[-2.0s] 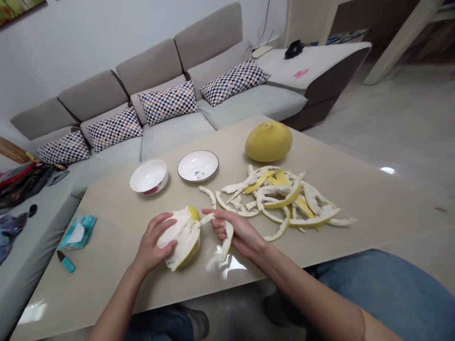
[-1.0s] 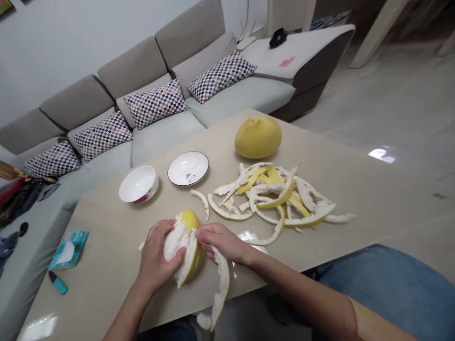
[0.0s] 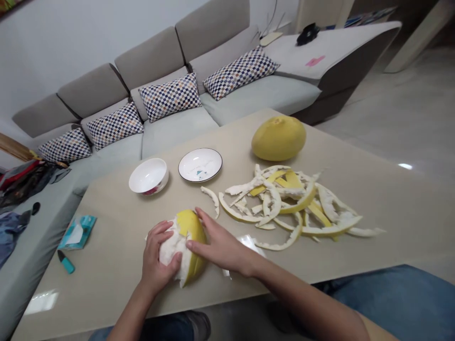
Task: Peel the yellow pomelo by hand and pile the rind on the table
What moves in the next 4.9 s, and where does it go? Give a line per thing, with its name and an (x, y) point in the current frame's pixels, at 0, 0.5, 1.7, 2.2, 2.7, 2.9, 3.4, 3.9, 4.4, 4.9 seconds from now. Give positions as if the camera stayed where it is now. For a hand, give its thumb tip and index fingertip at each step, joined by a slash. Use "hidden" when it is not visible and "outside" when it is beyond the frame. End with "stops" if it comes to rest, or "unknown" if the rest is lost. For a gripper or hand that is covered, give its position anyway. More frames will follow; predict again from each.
partly peeled pomelo: (183, 247) (170, 258) (168, 260) (165, 264) (165, 263) (164, 263) (169, 263) stops
short thick rind piece: hidden hidden (162, 244) (164, 239) (166, 232) (166, 229) (158, 220) (185, 192) (270, 233) (270, 233)
left hand: (177, 250)/(172, 236) (165, 261)/(180, 224) (159, 255)/(168, 225) (164, 238)/(167, 235) (162, 230)/(169, 235) (159, 226)/(168, 232) (146, 212)/(160, 208) (180, 197)/(185, 192) (175, 229)/(181, 218) (169, 237)/(172, 242)
right hand: (189, 242)/(197, 208) (172, 273)/(186, 223) (181, 278)/(180, 231) (178, 281)/(181, 237) (178, 277)/(182, 236) (176, 275)/(183, 236) (179, 274)/(189, 235) (185, 272)/(190, 234) (184, 272)/(191, 234) (182, 276)/(190, 237)

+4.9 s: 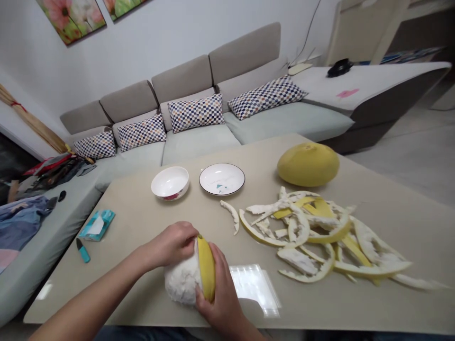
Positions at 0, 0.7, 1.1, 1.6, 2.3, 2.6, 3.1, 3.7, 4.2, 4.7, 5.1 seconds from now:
partly peeled pomelo: (191, 272) (189, 270) (188, 271) (186, 273) (187, 273) (187, 271) (202, 249) (208, 241) (209, 245) (214, 245) (214, 245)
left hand: (192, 242)/(194, 248) (189, 234)/(196, 241) (179, 259)/(190, 245) (173, 250)/(181, 252) (219, 215)/(224, 210) (236, 217)/(237, 186) (197, 273)/(199, 227) (207, 252)/(204, 219) (207, 260)/(202, 225) (218, 238)/(218, 224) (216, 234)/(217, 222)
right hand: (199, 286)/(212, 247) (199, 286)/(213, 247) (197, 288)/(210, 248) (193, 288)/(207, 248) (197, 285)/(210, 247) (199, 286)/(212, 247) (217, 241)/(215, 227) (215, 260)/(221, 230) (232, 261)/(222, 230) (232, 254)/(225, 231) (233, 242)/(227, 233)

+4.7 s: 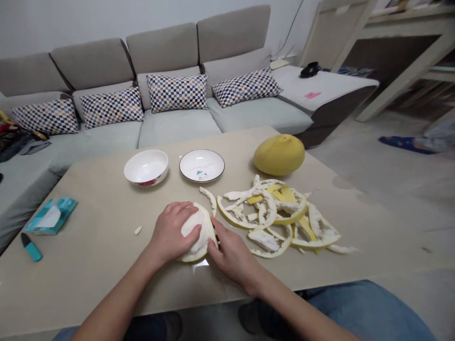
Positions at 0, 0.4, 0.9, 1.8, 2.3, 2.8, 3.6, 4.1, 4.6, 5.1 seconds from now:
partly peeled pomelo: (193, 232) (193, 231) (192, 232) (193, 230) (191, 230) (186, 235) (191, 238) stops
narrow curved rind strip: hidden (214, 231) (214, 225) (212, 216) (204, 210) (224, 242) (234, 260) (219, 268) (238, 257) (238, 259)
left hand: (199, 225)/(199, 210) (196, 221)/(198, 208) (194, 222)/(196, 210) (195, 220)/(197, 207) (194, 222)/(195, 208) (184, 225)/(194, 213) (197, 225)/(198, 213) (194, 230)/(196, 215) (196, 228)/(199, 214) (198, 226)/(200, 213)
right hand: (211, 239)/(205, 217) (212, 227)/(207, 219) (214, 236)/(199, 224) (211, 220)/(207, 222) (206, 214)/(210, 217) (203, 222)/(208, 223) (216, 235)/(215, 241) (208, 235)/(204, 228) (209, 230)/(199, 220) (208, 230)/(202, 222)

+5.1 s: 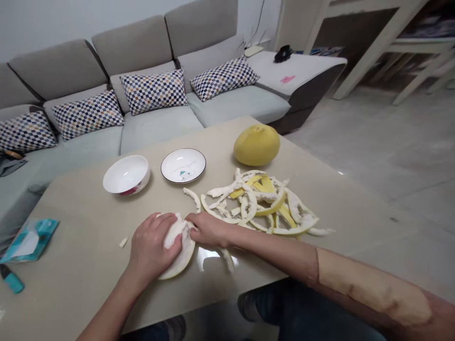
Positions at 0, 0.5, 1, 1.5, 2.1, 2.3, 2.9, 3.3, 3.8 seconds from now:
partly peeled pomelo: (173, 246) (171, 249) (163, 252) (164, 251) (164, 247) (162, 247) (165, 244) (166, 236) (165, 235)
long white pithy rind strip: (252, 202) (252, 202) (252, 202) (252, 202) (252, 202) (275, 182) (273, 187) stops
narrow curved rind strip: (226, 255) (192, 227) (243, 177) (260, 170) stops
pile of pomelo rind: (264, 205) (264, 205) (264, 205) (273, 202) (283, 203) (285, 195) (284, 204) stops
short curved white rind sliver: (194, 197) (194, 197) (194, 197) (215, 184) (230, 178) stops
left hand: (176, 232)/(178, 218) (172, 238)/(176, 223) (163, 242)/(165, 226) (158, 238)/(159, 224) (157, 233)/(157, 221) (155, 233)/(155, 221) (159, 231)/(158, 211) (163, 210)/(167, 209) (152, 209)/(162, 208)
right hand: (191, 232)/(185, 225) (197, 232)/(189, 238) (234, 182)/(229, 173) (220, 202)/(216, 203) (231, 246)/(220, 239) (243, 216)/(239, 217) (185, 257)/(174, 245) (179, 254)/(171, 246) (176, 240)/(183, 212)

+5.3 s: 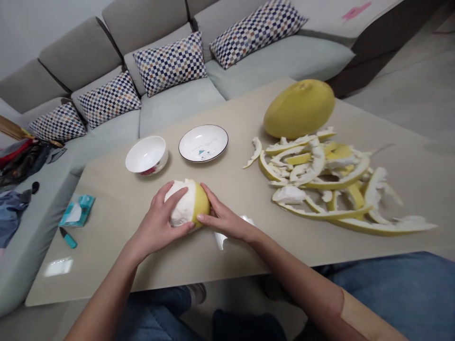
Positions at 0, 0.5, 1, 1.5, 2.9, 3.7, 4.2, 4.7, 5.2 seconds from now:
partly peeled pomelo: (188, 205) (190, 205) (189, 205) (181, 205) (167, 208) (167, 209) (168, 209) (173, 214) (168, 218)
left hand: (190, 223)/(185, 190) (183, 221)/(192, 198) (188, 219)/(200, 193) (178, 212)/(182, 187) (169, 211)/(164, 190) (168, 212)/(160, 191) (169, 210)/(161, 191) (174, 217)/(165, 197) (173, 216)/(165, 197)
right hand: (197, 217)/(200, 183) (199, 213)/(202, 182) (195, 218)/(201, 182) (195, 221)/(198, 192) (177, 215)/(178, 193) (179, 211)/(174, 192) (181, 205)/(174, 192) (185, 193)/(179, 193) (185, 219)/(180, 198)

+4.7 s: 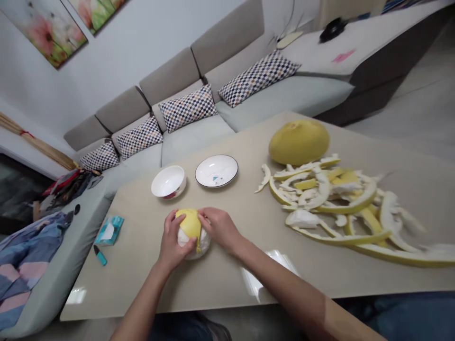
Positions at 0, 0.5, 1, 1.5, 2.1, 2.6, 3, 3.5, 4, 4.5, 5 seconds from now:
partly peeled pomelo: (191, 233) (187, 236) (187, 235) (188, 237) (183, 242) (188, 245) (188, 246) (186, 253) (186, 253) (186, 251) (172, 250)
yellow rind strip: hidden (201, 242) (205, 239) (206, 241) (198, 255) (204, 258) (206, 254) (203, 269) (201, 263) (220, 234) hidden
left hand: (192, 236)/(184, 217) (191, 235)/(185, 217) (188, 241)/(182, 222) (189, 246)/(183, 227) (183, 247)/(172, 224) (190, 253)/(180, 227) (188, 256)/(180, 231) (189, 262)/(176, 229) (186, 260)/(183, 231) (179, 263)/(182, 234) (167, 252)/(161, 231)
right hand: (201, 214)/(196, 214) (202, 238)/(197, 218) (198, 227)/(192, 216) (200, 226)/(192, 218) (204, 241)/(194, 229) (200, 236)/(195, 215) (199, 232)/(195, 221) (196, 240)/(191, 220) (195, 236)/(190, 221) (197, 228)/(192, 230) unknown

